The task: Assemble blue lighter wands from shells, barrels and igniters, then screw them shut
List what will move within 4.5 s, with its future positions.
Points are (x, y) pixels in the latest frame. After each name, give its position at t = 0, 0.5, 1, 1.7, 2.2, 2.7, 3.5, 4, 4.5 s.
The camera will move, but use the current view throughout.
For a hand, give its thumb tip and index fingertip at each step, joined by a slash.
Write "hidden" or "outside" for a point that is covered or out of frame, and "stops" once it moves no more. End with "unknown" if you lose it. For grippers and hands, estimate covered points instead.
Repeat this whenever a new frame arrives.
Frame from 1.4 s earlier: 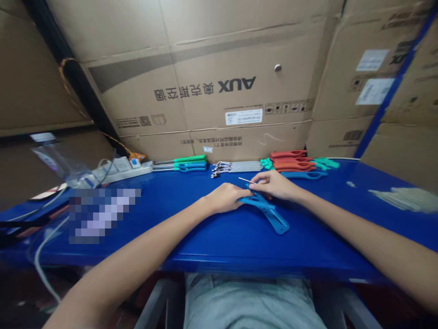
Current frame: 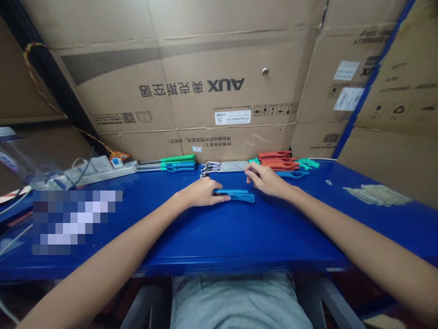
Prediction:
blue lighter shell half: (231, 192) (228, 186) (229, 177) (229, 179) (229, 183) (229, 185) stops
thin white stick: (245, 169) (239, 174) (249, 160) (245, 170) (243, 176) (241, 177) (240, 174) (238, 180) (238, 184)
left hand: (230, 199)/(214, 200) (226, 193)/(218, 190) (222, 184)/(222, 172) (220, 184)/(219, 174) (219, 187)/(218, 181) (218, 189)/(218, 189) (220, 193)/(220, 194) stops
right hand: (247, 172)/(246, 176) (239, 183)/(242, 186) (247, 168)/(250, 173) (249, 173)/(247, 176) (246, 181)/(243, 183) (246, 182)/(244, 185) (245, 184)/(243, 184) (244, 186)/(242, 188) (243, 191)/(240, 191)

